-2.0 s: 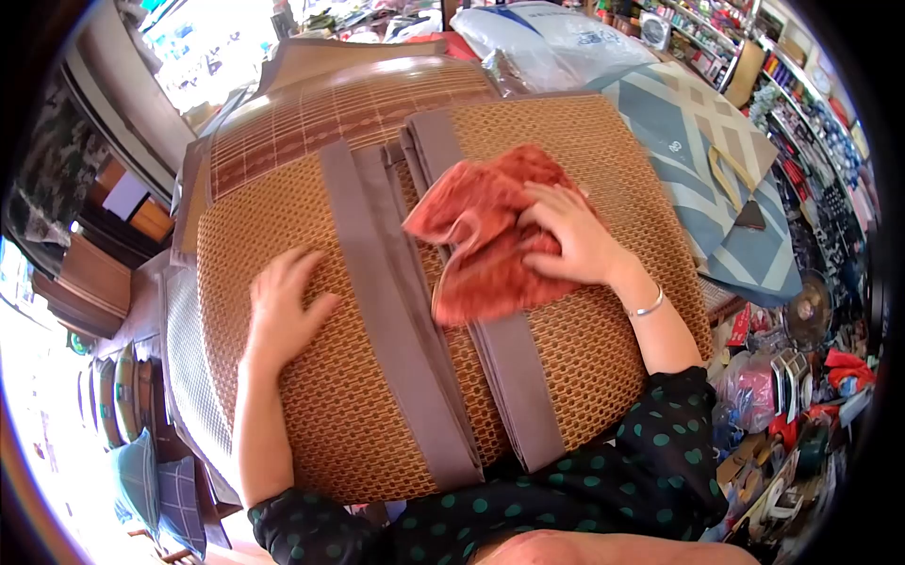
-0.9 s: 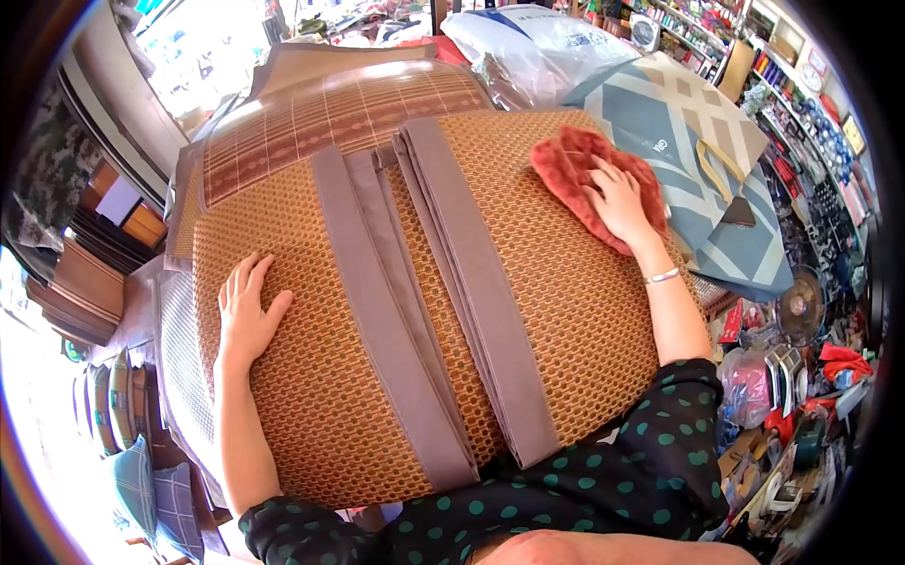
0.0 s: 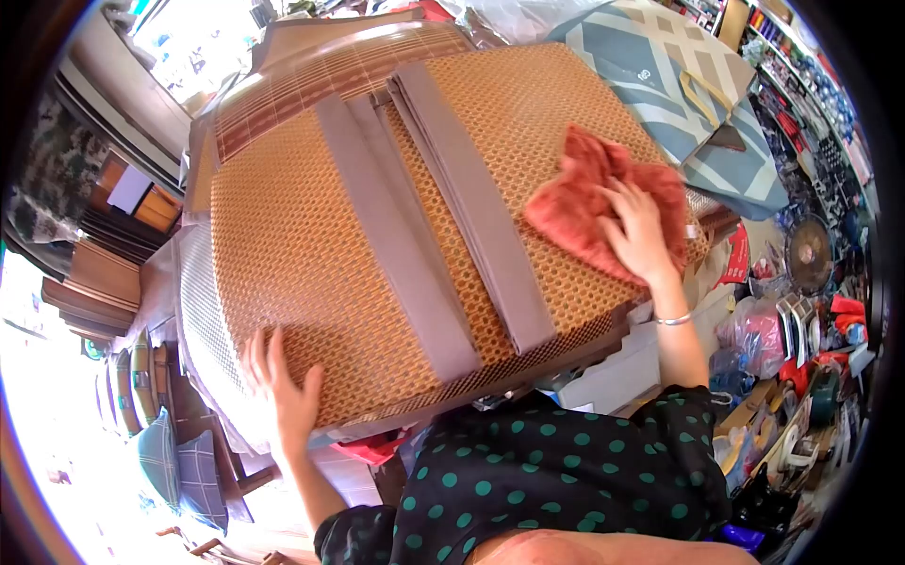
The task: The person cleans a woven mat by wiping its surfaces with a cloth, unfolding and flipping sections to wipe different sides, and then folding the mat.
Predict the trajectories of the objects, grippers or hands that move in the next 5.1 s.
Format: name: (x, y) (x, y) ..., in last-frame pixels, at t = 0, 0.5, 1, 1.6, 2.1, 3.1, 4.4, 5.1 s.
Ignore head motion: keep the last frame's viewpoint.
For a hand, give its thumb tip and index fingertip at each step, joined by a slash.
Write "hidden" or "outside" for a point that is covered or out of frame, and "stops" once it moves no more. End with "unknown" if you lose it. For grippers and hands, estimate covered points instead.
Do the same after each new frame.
red plush cloth: (601, 208) (563, 224) (479, 260) (560, 200) (558, 162) (571, 225) (566, 149) (563, 145)
left hand: (314, 369)/(274, 330) (359, 363)/(331, 308) (391, 267)/(350, 226) (372, 291)/(327, 257) (314, 244)/(292, 210) (342, 233)/(326, 193) (344, 226)/(332, 187) (345, 224)/(331, 187)
right hand: (599, 220)/(599, 189) (579, 230)/(576, 203) (486, 274)/(467, 237) (572, 226)/(553, 185) (570, 173)/(564, 139) (581, 241)/(577, 191) (569, 153)/(575, 127) (569, 153)/(571, 124)

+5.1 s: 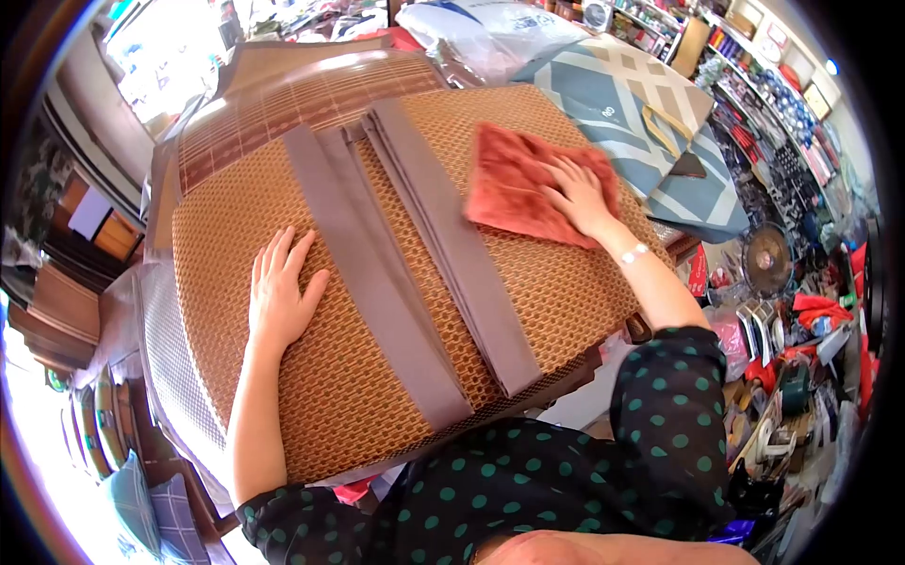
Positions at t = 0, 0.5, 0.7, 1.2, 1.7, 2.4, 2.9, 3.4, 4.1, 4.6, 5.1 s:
red plush cloth: (534, 185) (449, 262) (494, 185) (456, 269) (504, 309) (431, 366) (381, 273) (535, 172) (511, 201) (459, 177) (456, 266)
right hand: (541, 194)/(542, 163) (460, 255)/(441, 208) (504, 186)/(503, 154) (472, 266)/(451, 216) (516, 333)/(498, 278) (460, 349)/(432, 305) (378, 226)/(358, 197) (584, 80)/(577, 45) (518, 257)/(518, 191) (445, 209)/(446, 167) (472, 319)/(454, 276)

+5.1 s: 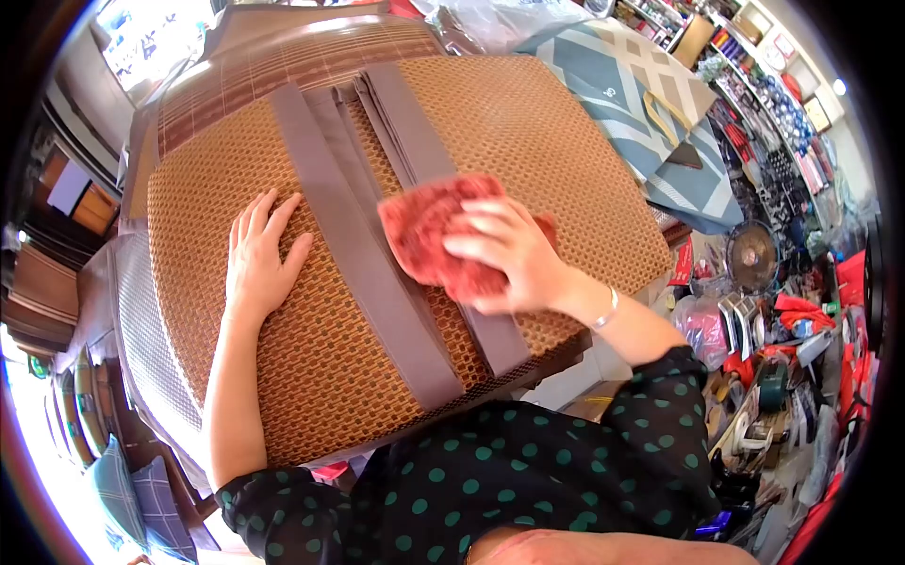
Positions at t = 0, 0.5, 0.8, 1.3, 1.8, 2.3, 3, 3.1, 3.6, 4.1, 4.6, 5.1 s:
red plush cloth: (452, 236) (559, 229) (454, 215) (590, 247) (487, 180) (601, 202) (571, 198) (595, 172) (484, 197) (550, 111) (549, 171) (468, 162)
right hand: (467, 294)/(451, 247) (551, 275)/(565, 232) (463, 267)/(460, 217) (581, 288)/(596, 249) (484, 230)/(488, 184) (596, 237)/(604, 202) (560, 235)/(569, 197) (576, 187)/(588, 161) (481, 252)/(478, 205) (517, 116)/(533, 98) (545, 204)/(549, 166) (467, 212)/(467, 165)

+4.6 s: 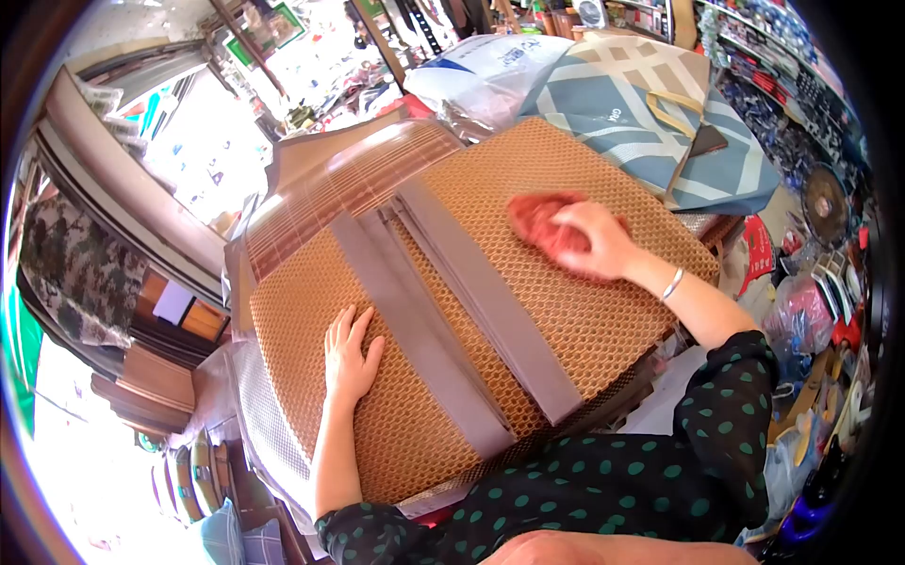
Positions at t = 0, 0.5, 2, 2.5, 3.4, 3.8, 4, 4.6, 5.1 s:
red plush cloth: (556, 229) (478, 249) (503, 230) (596, 214) (569, 205) (545, 333) (631, 248) (605, 267) (544, 152)
right hand: (561, 260)/(555, 224) (490, 290)/(479, 252) (503, 262)/(501, 231) (585, 236)/(589, 204) (553, 227)/(561, 198) (569, 383)/(551, 346) (626, 284)/(627, 248) (614, 306)/(610, 264) (535, 168)/(537, 143)

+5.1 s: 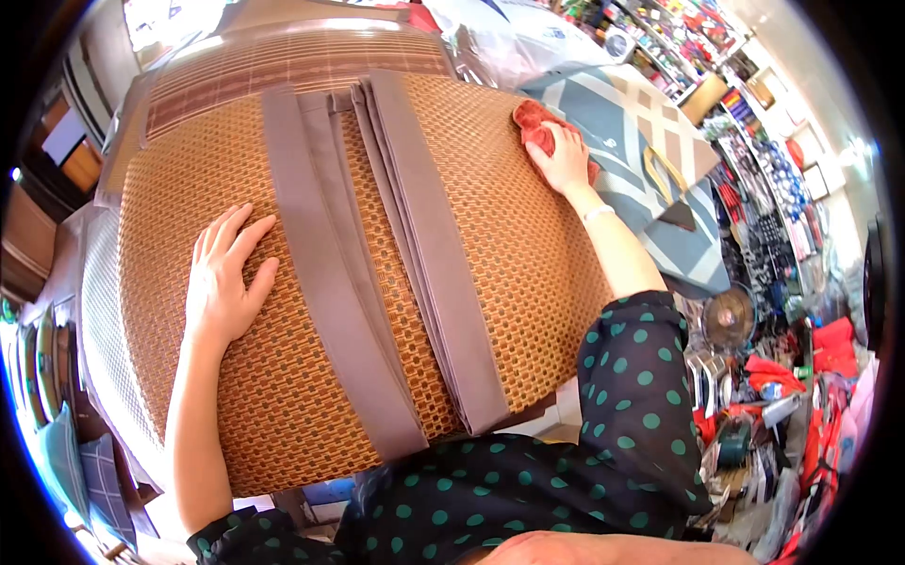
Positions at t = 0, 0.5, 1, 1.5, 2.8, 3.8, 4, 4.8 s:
red plush cloth: (544, 136) (569, 265) (503, 117) (564, 312) (439, 111) (478, 118) (482, 113) (492, 110)
right hand: (526, 145)/(541, 123) (562, 308)/(576, 271) (489, 127)/(499, 110) (564, 366)/(573, 330) (422, 123)/(433, 97) (464, 121)/(477, 100) (466, 112)/(481, 96) (481, 113)/(492, 100)

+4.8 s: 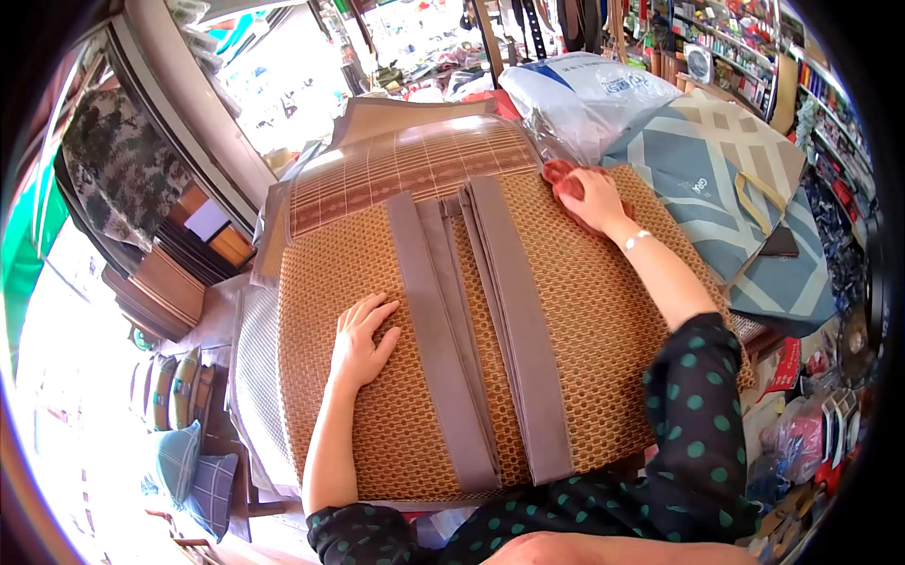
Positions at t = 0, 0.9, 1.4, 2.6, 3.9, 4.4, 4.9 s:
red plush cloth: (571, 189) (569, 201) (637, 344) (587, 281) (592, 196) (666, 327) (572, 245)
folded brown woven mat with mauve trim: (481, 332) (481, 332) (481, 332) (481, 332) (481, 332) (522, 323) (467, 328)
right hand: (561, 195)/(570, 179) (562, 212)/(568, 191) (639, 390)/(648, 359) (593, 309)/(598, 286) (580, 212)/(588, 197) (661, 376)/(669, 345) (563, 283)/(567, 251)

